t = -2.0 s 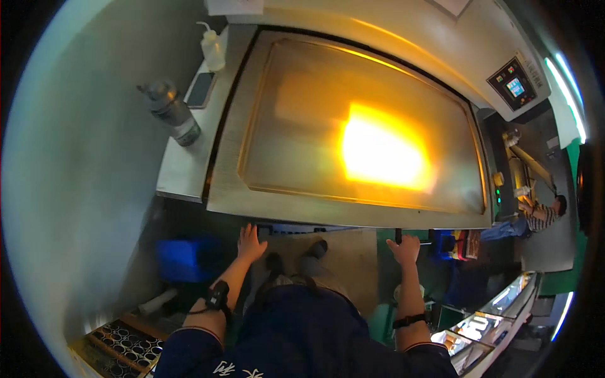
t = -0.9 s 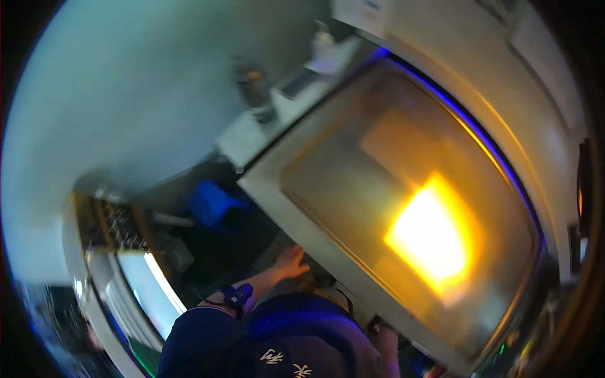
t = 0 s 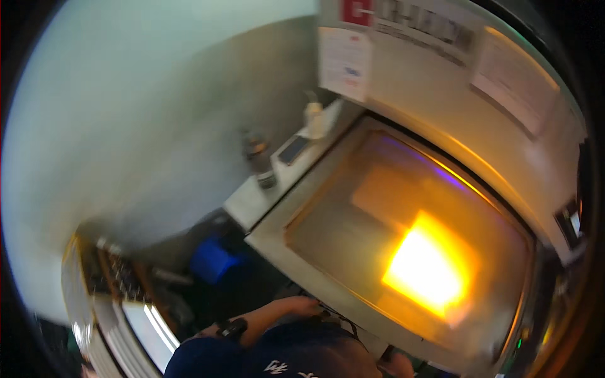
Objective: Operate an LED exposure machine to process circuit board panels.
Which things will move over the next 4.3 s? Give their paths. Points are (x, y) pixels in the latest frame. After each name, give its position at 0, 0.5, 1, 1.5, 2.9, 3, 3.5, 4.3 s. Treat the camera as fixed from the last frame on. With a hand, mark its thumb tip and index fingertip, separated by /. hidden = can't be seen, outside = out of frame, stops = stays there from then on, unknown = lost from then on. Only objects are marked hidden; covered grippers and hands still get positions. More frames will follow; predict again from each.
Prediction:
metal-framed clear exposure lid with black handle: (406, 241) (441, 240) (448, 157) (448, 157) (448, 157) (448, 157) (441, 236) (421, 256)
light gray circuit board panel: hidden hidden outside hidden (397, 224) (399, 213) (401, 211) (403, 208)
left hand: (315, 317)/(318, 306) (338, 207)/(346, 177) (394, 254)/(404, 231) outside (363, 268)/(373, 254) (370, 253)/(379, 241) (371, 261)/(374, 252) (387, 277)/(394, 255)
right hand: (379, 364)/(391, 364) (449, 345)/(476, 342) outside outside (424, 317)/(447, 313) (514, 307)/(546, 303) (481, 341)/(492, 337) (370, 363)/(380, 364)

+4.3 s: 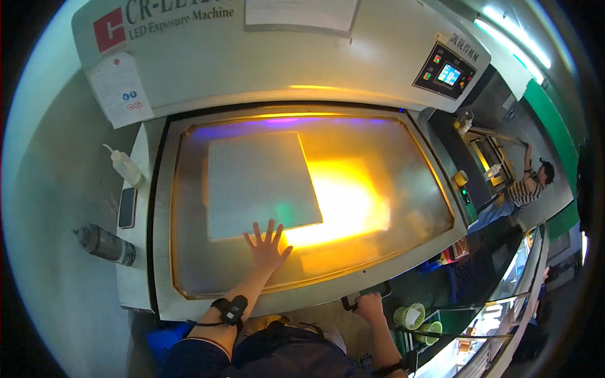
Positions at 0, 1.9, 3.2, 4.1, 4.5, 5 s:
yellow squeegee with green edge: (345, 251) (429, 315) (249, 197) (243, 191) (287, 272) (282, 185)
left hand: (290, 247)/(279, 225) (322, 238)/(309, 217) (210, 204)/(219, 188) (205, 203)/(210, 182) (235, 295)/(246, 269) (246, 197)/(255, 182)
right hand: (351, 313)/(360, 307) (411, 346)/(410, 342) (290, 193)/(280, 184) (282, 192)/(268, 175) (324, 270)/(311, 254) (326, 181)/(311, 174)

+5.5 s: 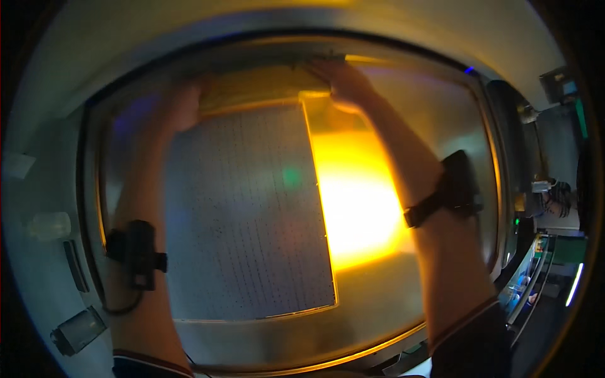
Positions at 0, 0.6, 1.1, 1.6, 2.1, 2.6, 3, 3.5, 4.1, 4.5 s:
yellow squeegee with green edge: (260, 85) (355, 373) (414, 360) (438, 343) (427, 328) (376, 357) (212, 214) (337, 325) outside (392, 377)
left hand: (191, 105)/(209, 78) (259, 349)/(262, 325) (318, 356)/(328, 331) (346, 359)/(357, 327) (344, 363)/(352, 333) (284, 365)/(296, 342) (155, 248)/(154, 220) (241, 298)/(249, 268) (271, 344)/(280, 326) (329, 358)/(323, 343)
right hand: (333, 83)/(305, 65) (370, 317)/(350, 308) (400, 313)/(393, 302) (497, 235)/(512, 225) (493, 232)/(507, 224) (461, 246)/(472, 228) (399, 353)/(417, 342) (385, 350)/(410, 333) (360, 327)/(349, 319) (386, 311)/(379, 307)

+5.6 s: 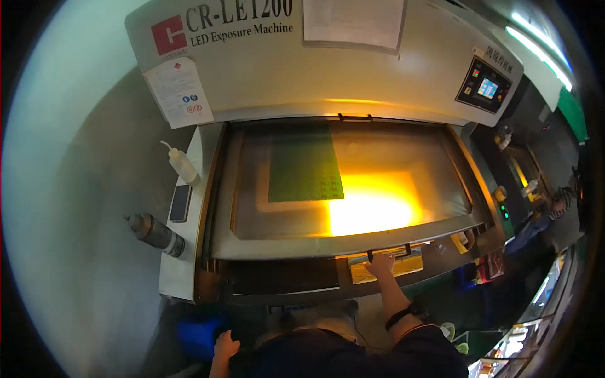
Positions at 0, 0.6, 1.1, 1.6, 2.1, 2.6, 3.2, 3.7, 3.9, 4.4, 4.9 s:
metal-framed clear exposure lid with black handle: (345, 184) (352, 211) (352, 199) (375, 174) (376, 160) hidden hidden hidden hidden hidden hidden
green circuit board panel: (304, 165) (304, 165) (304, 165) (321, 265) (320, 241) (345, 277) outside hidden hidden hidden hidden
dark brown circuit board panel: hidden hidden hidden hidden hidden hidden hidden hidden hidden outside (422, 336)
left hand: (240, 342)/(230, 332) (274, 294)/(261, 267) (225, 244)/(226, 217) (168, 185)/(187, 174) (205, 204)/(220, 168) (285, 262)/(287, 253) (323, 363)/(323, 361) outside/(347, 376) outside/(358, 375) outside (384, 345)/(387, 336)
right hand: (365, 264)/(377, 260) (405, 290)/(421, 286) (332, 268)/(333, 256) (358, 236)/(368, 228) (353, 252)/(362, 256) (362, 326)/(356, 330) outside outside outside outside outside

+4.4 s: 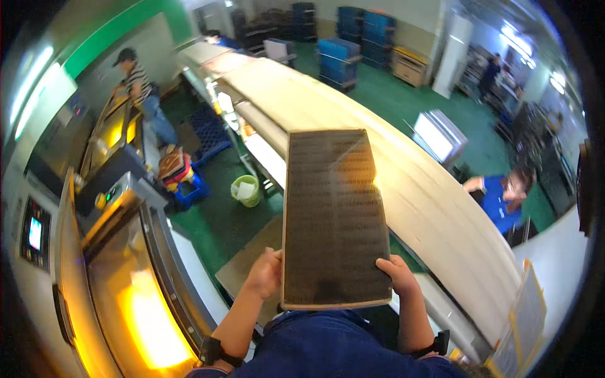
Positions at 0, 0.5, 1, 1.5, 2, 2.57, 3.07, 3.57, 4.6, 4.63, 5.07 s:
metal-framed clear exposure lid with black handle: (74, 283) (74, 283) (74, 283) (74, 283) (102, 357) (146, 342) (142, 336) stops
dark brown circuit board panel: (334, 220) (183, 291) outside outside outside outside stops
yellow squeegee with green edge: (155, 329) (155, 329) (155, 329) (155, 329) (155, 329) (155, 329) (155, 329) (155, 329) (159, 323) (159, 323) (184, 246)
left hand: (276, 250)/(296, 251) (210, 319)/(206, 314) outside (208, 376)/outside (205, 369)/(196, 376) (195, 359)/(189, 360) (202, 367)/(192, 375) (200, 342)/(192, 368) unknown
right hand: (377, 262)/(368, 262) (297, 271)/(293, 270) (227, 309)/(223, 305) (100, 317)/(83, 308) (109, 304)/(100, 305) (217, 303)/(211, 295) (209, 306)/(211, 301) (226, 291)/(228, 291) (201, 282)/(199, 282) (202, 279)/(201, 279) (251, 214)/(251, 214)

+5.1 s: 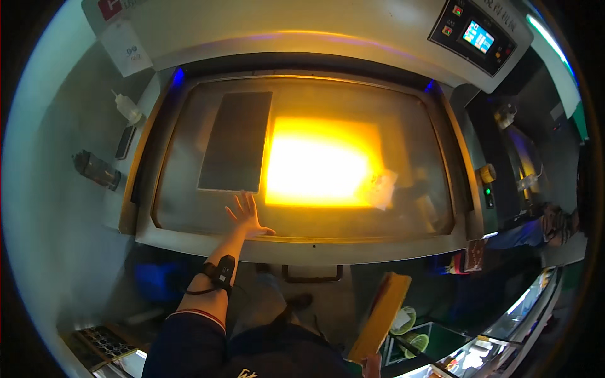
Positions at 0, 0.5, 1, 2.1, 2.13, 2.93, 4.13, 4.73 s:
yellow squeegee with green edge: (380, 318) (343, 261) (241, 215) (242, 208) (235, 213) (247, 147) (251, 230) (320, 245)
left hand: (275, 235)/(250, 193) (279, 247)/(272, 203) (204, 214)/(216, 198) (204, 194)/(207, 171) (204, 204)/(201, 177) (214, 157)/(226, 141) (209, 236)/(220, 225) (273, 258)/(285, 238)
right hand: (366, 353)/(367, 350) (386, 291)/(382, 278) (284, 220)/(271, 204) (284, 208)/(271, 193) (284, 228)/(271, 214) (288, 154)/(274, 141) (282, 245)/(270, 227) (439, 210)/(449, 195)

